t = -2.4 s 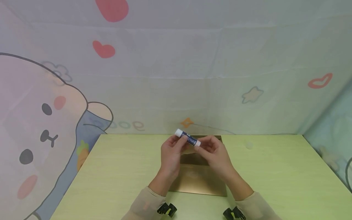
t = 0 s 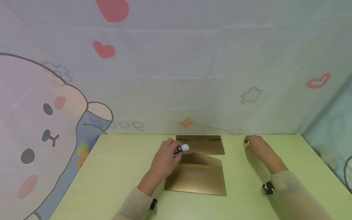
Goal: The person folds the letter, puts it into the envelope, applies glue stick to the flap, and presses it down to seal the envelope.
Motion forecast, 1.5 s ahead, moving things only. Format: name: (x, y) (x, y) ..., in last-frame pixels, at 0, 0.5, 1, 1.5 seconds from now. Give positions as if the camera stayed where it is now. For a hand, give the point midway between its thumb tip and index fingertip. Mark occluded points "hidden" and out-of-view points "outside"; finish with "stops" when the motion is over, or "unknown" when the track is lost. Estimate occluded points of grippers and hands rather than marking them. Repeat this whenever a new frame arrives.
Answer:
blue and white glue stick: (178, 150) (180, 148) (184, 148) (185, 149)
translucent glue stick cap: (247, 144) (230, 136) (203, 144) (199, 146)
right hand: (240, 143) (224, 136) (201, 143) (198, 146)

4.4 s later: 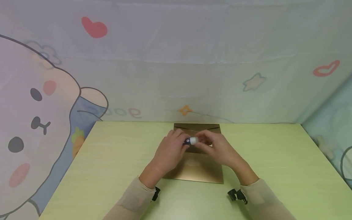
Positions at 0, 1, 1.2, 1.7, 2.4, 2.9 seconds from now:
blue and white glue stick: (185, 142) (186, 143) (186, 139) (189, 139) (196, 137) (226, 133)
translucent glue stick cap: (194, 141) (195, 141) (191, 133) (182, 134) (189, 132) (218, 128)
left hand: (187, 141) (189, 142) (189, 137) (186, 137) (187, 134) (177, 137)
right hand: (193, 140) (193, 138) (193, 137) (189, 141) (194, 138) (220, 135)

